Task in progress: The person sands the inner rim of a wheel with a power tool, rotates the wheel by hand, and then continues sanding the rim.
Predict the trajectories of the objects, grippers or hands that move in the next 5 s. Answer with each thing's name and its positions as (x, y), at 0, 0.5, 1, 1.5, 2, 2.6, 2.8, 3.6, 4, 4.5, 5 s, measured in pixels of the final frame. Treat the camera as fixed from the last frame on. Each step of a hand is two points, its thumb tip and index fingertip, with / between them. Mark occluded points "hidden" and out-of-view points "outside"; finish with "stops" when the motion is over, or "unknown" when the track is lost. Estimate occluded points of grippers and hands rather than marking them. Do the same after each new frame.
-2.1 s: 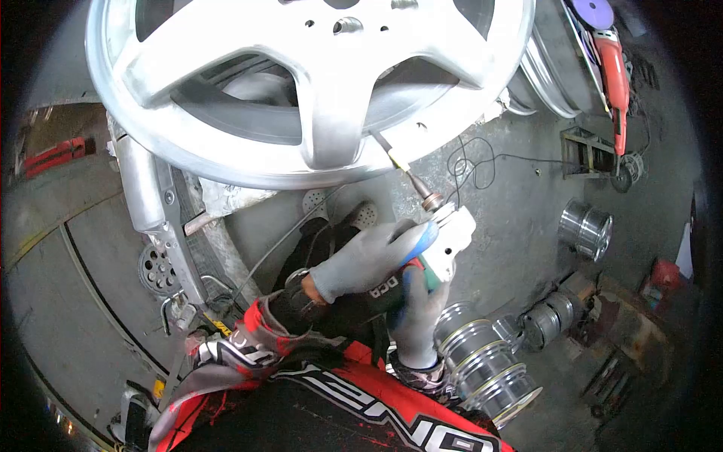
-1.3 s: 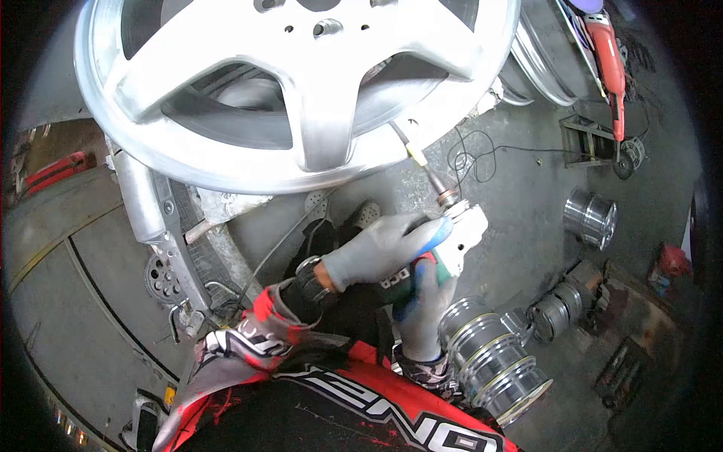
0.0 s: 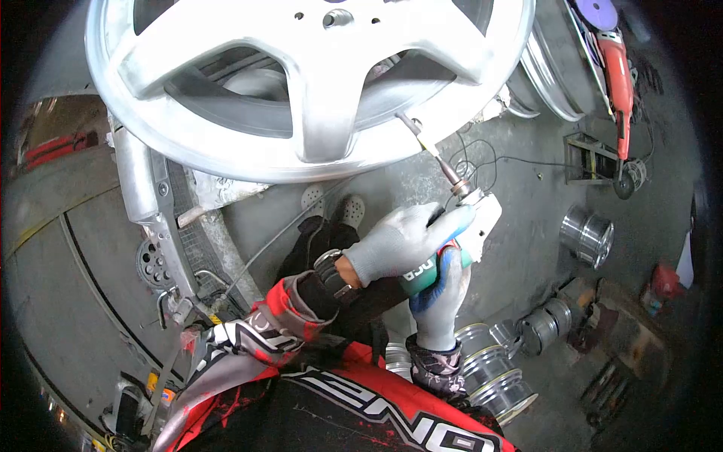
green angle grinder with sanding bit: (458, 237) (459, 240) (452, 241) (423, 251) (426, 250) (420, 246) (444, 234) (422, 238) (456, 220) (411, 242) (419, 244)
left hand: (436, 238)/(456, 211) (438, 244)/(450, 221) (434, 245)/(447, 226) (414, 255)/(424, 236) (409, 256)/(423, 234) (401, 256)/(416, 231) (419, 238)/(438, 214) (396, 248)/(412, 225) (424, 226)/(446, 201) (389, 248)/(402, 228) (393, 252)/(409, 228)
right hand: (449, 249)/(442, 227) (455, 252)/(437, 229) (446, 256)/(431, 233) (400, 275)/(418, 243) (399, 275)/(433, 238) (393, 270)/(426, 234) (413, 253)/(445, 224) (389, 262)/(435, 229) (424, 240)/(460, 216) (382, 268)/(422, 231) (381, 266)/(428, 236)

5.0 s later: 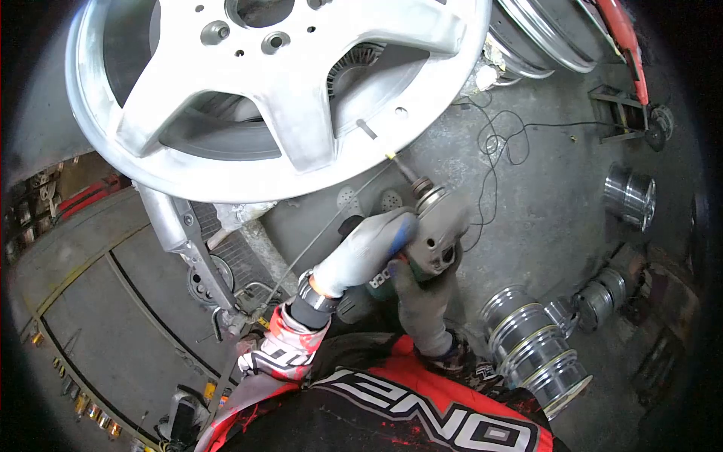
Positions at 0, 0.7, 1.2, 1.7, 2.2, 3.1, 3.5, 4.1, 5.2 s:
green angle grinder with sanding bit: (426, 236) (415, 246) (409, 253) (443, 239) (439, 241) (425, 250) (444, 244) (443, 244) (451, 244)
left hand: (400, 247)/(413, 221) (393, 255)/(403, 230) (389, 258)/(395, 241) (417, 250)/(432, 225) (414, 250)/(429, 225) (409, 258)/(424, 236) (423, 249)/(437, 228) (422, 254)/(430, 236) (437, 252)/(441, 233)
right hand: (387, 263)/(438, 225) (377, 275)/(427, 233) (372, 284)/(424, 242) (407, 261)/(445, 230) (407, 264)/(440, 230) (398, 276)/(429, 238) (415, 266)/(444, 236) (414, 267)/(433, 238) (420, 270)/(445, 236)

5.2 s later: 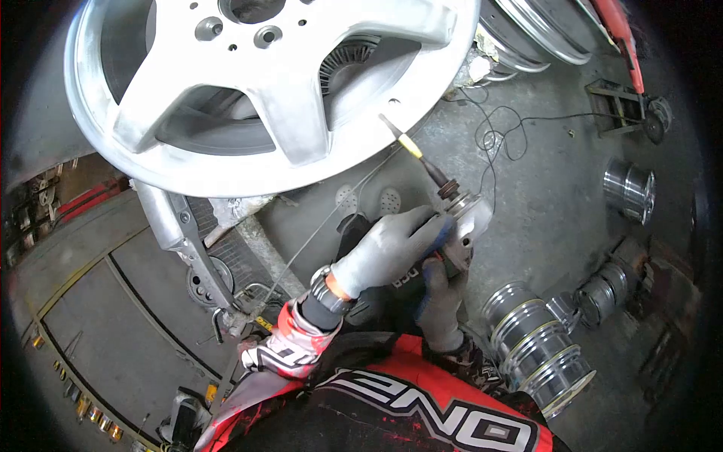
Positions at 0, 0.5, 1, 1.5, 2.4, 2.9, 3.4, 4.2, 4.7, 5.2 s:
green angle grinder with sanding bit: (450, 235) (424, 249) (429, 245) (438, 239) (436, 244) (457, 229) (439, 237) (422, 245) (425, 242) (427, 237)
left hand: (435, 243)/(438, 224) (410, 253)/(413, 237) (418, 252)/(419, 237) (426, 248)/(434, 227) (422, 242)/(423, 230) (436, 235)/(445, 214) (420, 243)/(426, 229) (406, 250)/(415, 232) (406, 250)/(415, 228) (408, 243)/(417, 224)
right hand: (418, 262)/(443, 228) (398, 276)/(421, 240) (405, 275)/(428, 234) (415, 268)/(436, 231) (406, 274)/(426, 237) (426, 256)/(451, 222) (407, 267)/(430, 235) (394, 275)/(431, 235) (394, 272)/(431, 232) (396, 264)/(438, 225)

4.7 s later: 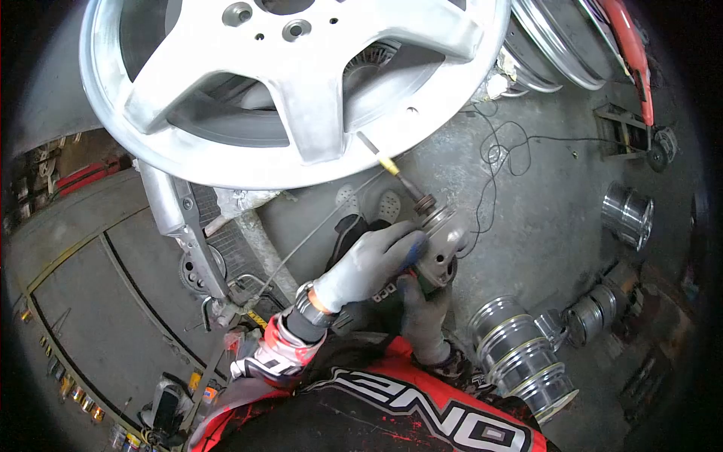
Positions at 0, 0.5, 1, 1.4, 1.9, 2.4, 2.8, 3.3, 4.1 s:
green angle grinder with sanding bit: (428, 251) (431, 247) (462, 226) (430, 244) (448, 224) (478, 203) (423, 236) (428, 237) (409, 251)
left hand: (410, 258)/(420, 236) (412, 251)/(423, 233) (436, 232)/(453, 214) (412, 251)/(421, 229) (422, 232)/(440, 204) (445, 217)/(464, 178) (401, 248)/(408, 222) (410, 246)/(417, 217) (391, 251)/(399, 231)
right hand: (395, 278)/(433, 241) (398, 270)/(441, 235) (425, 248)/(463, 218) (397, 274)/(436, 232) (412, 250)/(462, 214) (437, 226)/(478, 197) (388, 267)/(436, 226) (391, 265)/(445, 229) (376, 274)/(425, 239)

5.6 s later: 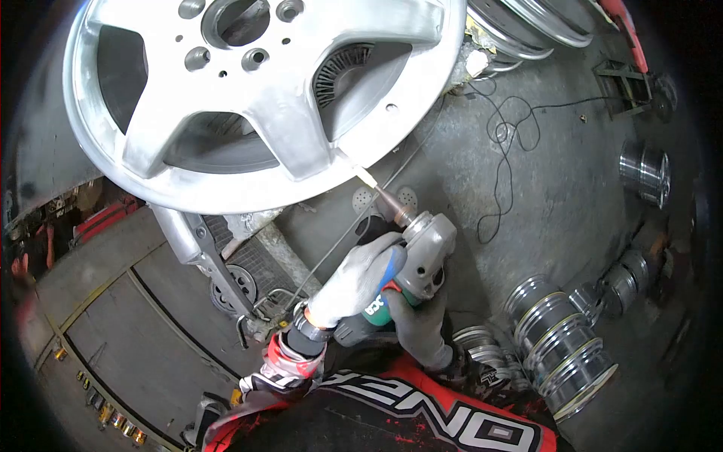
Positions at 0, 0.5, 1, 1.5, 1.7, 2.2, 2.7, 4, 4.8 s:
green angle grinder with sanding bit: (413, 261) (431, 230) (451, 213) (456, 218) (440, 227) (454, 223) (447, 238) (435, 254) (442, 252)
left hand: (395, 265)/(397, 244) (400, 244)/(411, 206) (424, 224)/(434, 193) (437, 215)/(447, 210) (421, 215)/(430, 215) (432, 237)/(439, 209) (429, 240)/(429, 232) (425, 265)/(423, 239) (420, 260)/(429, 240)
right hand: (379, 293)/(428, 245) (395, 260)/(450, 216) (410, 243)/(454, 205) (425, 245)/(452, 213) (410, 257)/(437, 226) (434, 251)/(445, 223) (419, 264)/(430, 237) (410, 281)/(426, 249) (418, 276)/(428, 246)

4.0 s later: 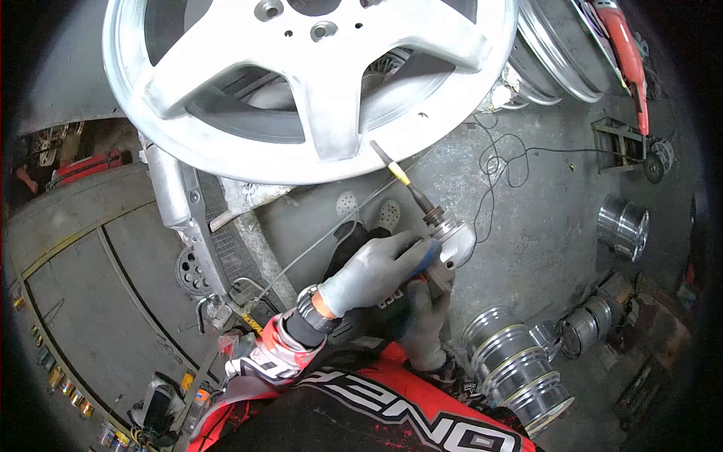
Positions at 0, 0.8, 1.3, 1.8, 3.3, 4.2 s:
green angle grinder with sanding bit: (435, 259) (440, 258) (431, 262) (424, 267) (471, 245) (446, 254)
left hand: (430, 265)/(427, 242) (420, 262)/(431, 245) (414, 269)/(425, 251) (408, 271)/(416, 259) (462, 247)/(466, 230) (433, 251)/(434, 249)
right hand: (406, 282)/(422, 254) (415, 278)/(425, 252) (409, 284)/(420, 256) (406, 289)/(414, 259) (447, 262)/(455, 241) (420, 275)/(439, 249)

